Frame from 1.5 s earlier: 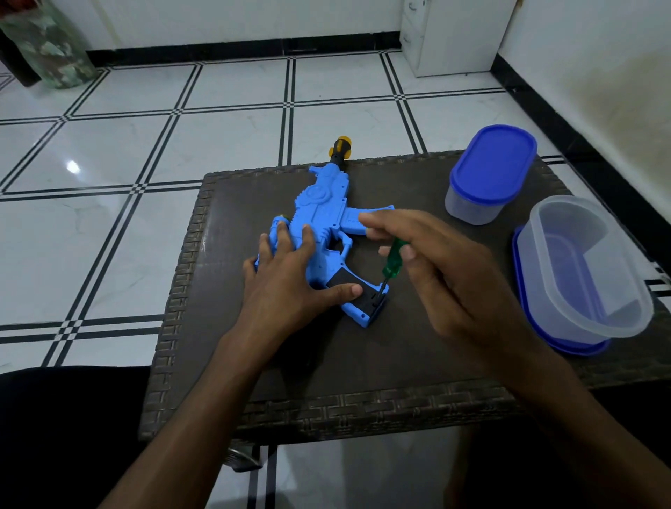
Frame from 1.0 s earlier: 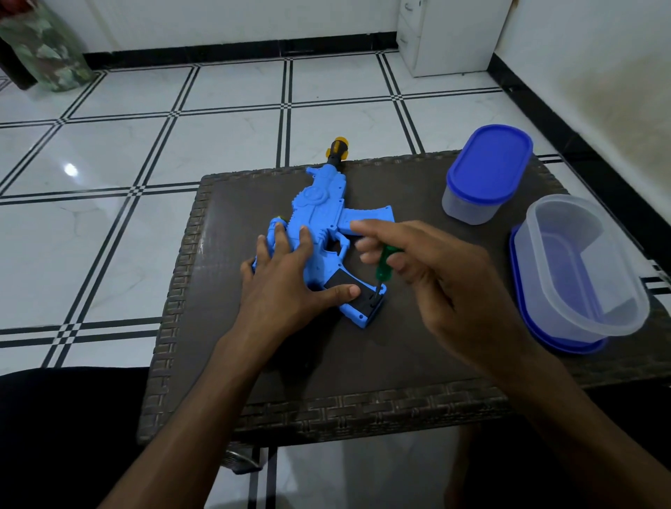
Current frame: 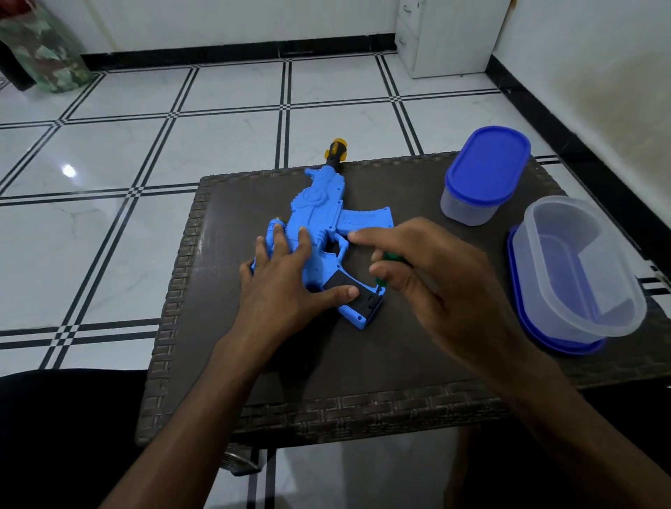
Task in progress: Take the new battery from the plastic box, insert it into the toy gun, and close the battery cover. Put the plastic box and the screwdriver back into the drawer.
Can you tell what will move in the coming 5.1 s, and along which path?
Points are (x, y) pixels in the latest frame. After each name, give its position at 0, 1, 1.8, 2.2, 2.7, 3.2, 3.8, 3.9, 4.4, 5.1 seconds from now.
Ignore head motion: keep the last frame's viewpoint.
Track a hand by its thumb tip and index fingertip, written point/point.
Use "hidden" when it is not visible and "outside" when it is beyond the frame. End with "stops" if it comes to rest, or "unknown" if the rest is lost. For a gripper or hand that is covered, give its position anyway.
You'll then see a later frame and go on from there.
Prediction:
green-handled screwdriver: (384, 273) (384, 271) (382, 273) (392, 280) (381, 286) (412, 242) (433, 287) (433, 285) (442, 289) (442, 289)
clear oval plastic box: (577, 273) (577, 273) (577, 273) (577, 273) (577, 273) (577, 273) (577, 273) (577, 273) (577, 273) (618, 278)
left hand: (354, 289)/(307, 225) (354, 289)/(307, 225) (355, 290)/(307, 225) (327, 311)/(309, 226) (308, 305)/(308, 234) (309, 306)/(307, 234) (287, 311)/(295, 239) (286, 312)/(296, 240) (396, 262)/(396, 227) (542, 264)/(528, 284)
right hand: (377, 257)/(358, 229) (395, 255)/(362, 230) (386, 258)/(361, 241) (404, 267)/(385, 240) (393, 267)/(369, 257) (429, 237)/(425, 213) (432, 306)/(430, 283) (430, 305)/(427, 283) (546, 239)/(541, 231) (668, 244)/(647, 228)

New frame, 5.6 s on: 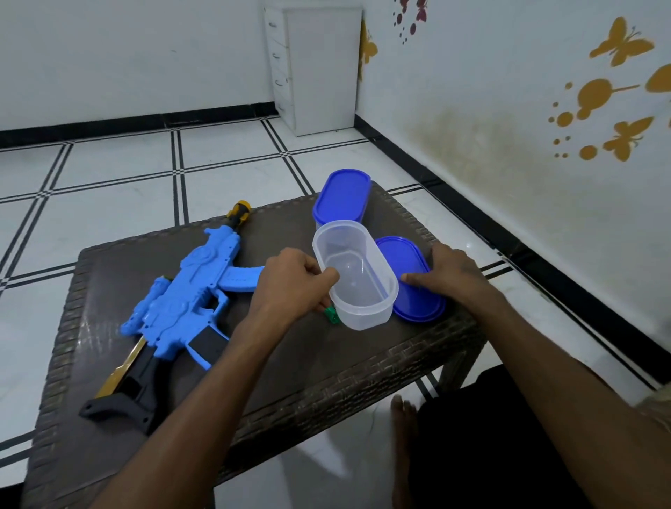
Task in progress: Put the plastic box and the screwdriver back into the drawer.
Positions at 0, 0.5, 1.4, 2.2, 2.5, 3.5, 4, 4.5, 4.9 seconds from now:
green-handled screwdriver: (330, 314) (330, 314) (330, 314) (330, 314) (330, 314) (330, 314) (322, 271) (278, 266) (257, 283)
clear oval plastic box: (355, 275) (377, 280) (376, 288) (382, 286) (384, 285) (394, 303) (398, 308) (383, 309) (328, 309)
blue oval lid: (409, 278) (424, 254) (379, 265) (386, 270) (387, 270) (390, 277) (393, 282) (381, 279) (330, 273)
left hand: (331, 272)/(330, 285) (357, 277)/(351, 289) (339, 227)/(343, 249) (350, 242)/(348, 245) (350, 241)/(348, 243) (393, 297)/(361, 289) (334, 305)/(317, 280) (291, 262)/(313, 285) (325, 275)/(302, 286)
right hand: (400, 278)/(430, 262) (416, 248)/(421, 250) (351, 258)/(375, 233) (374, 218)/(380, 239) (370, 219)/(379, 241) (414, 302)/(415, 286) (406, 280)/(420, 295) (395, 287)/(400, 296) (354, 273)/(358, 287)

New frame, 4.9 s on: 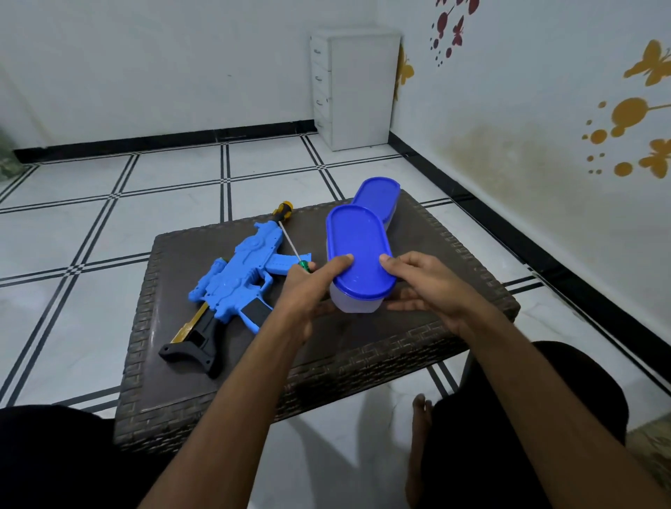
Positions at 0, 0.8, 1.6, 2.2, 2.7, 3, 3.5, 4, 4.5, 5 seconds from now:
green-handled screwdriver: (300, 260) (261, 256) (248, 238) (186, 121) outside outside outside outside outside outside
clear oval plastic box: (358, 270) (319, 262) (309, 244) (243, 134) outside outside outside outside outside outside
blue oval lid: (360, 251) (319, 246) (308, 226) (243, 125) outside outside outside outside outside outside
closed plastic box with blue lid: (376, 200) (370, 209) (387, 243) (330, 136) outside outside outside outside outside outside
left hand: (355, 255)/(335, 270) (307, 248)/(304, 264) (293, 229)/(296, 241) (229, 130)/(222, 143) outside outside outside outside outside outside
right hand: (380, 256)/(382, 271) (379, 219)/(379, 223) (376, 233)/(395, 246) (337, 130)/(343, 126) outside outside outside outside outside outside

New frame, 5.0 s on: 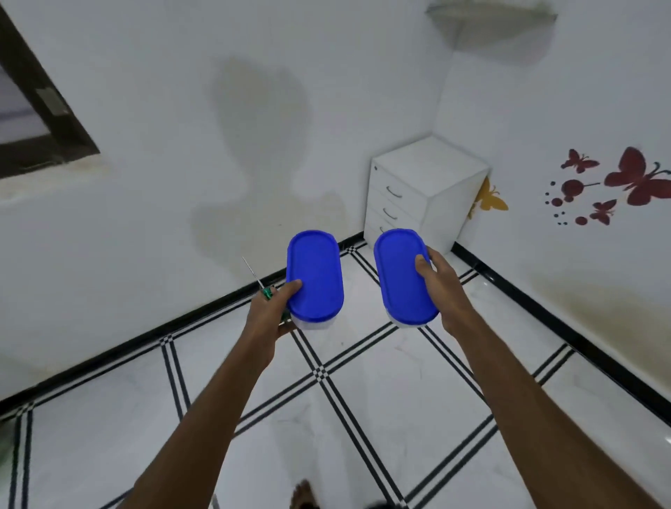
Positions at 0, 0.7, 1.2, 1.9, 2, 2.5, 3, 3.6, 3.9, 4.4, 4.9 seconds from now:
green-handled screwdriver: (265, 291) (304, 150) (329, 153) (341, 162) (337, 162) (317, 160) (330, 149) (366, 179) (366, 180) (367, 182) (370, 187)
clear oval plastic box: (315, 284) (325, 113) (345, 122) (359, 137) (356, 136) (335, 136) (344, 121) (376, 157) stops
blue oval lid: (315, 276) (326, 110) (345, 122) (359, 136) (356, 136) (335, 135) (345, 120) (377, 156) stops
closed plastic box with blue lid: (406, 278) (366, 159) (367, 166) (373, 178) (368, 179) (343, 184) (353, 153) (386, 181) (388, 177) (385, 157) (385, 157)
white drawer with metal handle: (396, 192) (396, 192) (396, 192) (393, 193) (389, 193) (377, 195) stops
left hand: (301, 280)/(299, 288) (322, 152)/(315, 162) (340, 161)/(335, 164) (348, 172)/(344, 173) (345, 171)/(340, 172) (323, 172)/(319, 172) (337, 158)/(332, 160) (374, 186)/(368, 188) (371, 191)/(366, 191) (371, 186)/(366, 190) (363, 193)/(362, 193)
right hand: (420, 251)/(416, 244) (380, 161)/(384, 165) (378, 176)/(387, 180) (380, 194)/(389, 195) (374, 196)/(383, 197) (349, 206)/(360, 210) (364, 178)/(368, 182) (396, 200)/(400, 204) (392, 201)/(405, 199) (353, 194)/(350, 191) (354, 206)/(356, 207)

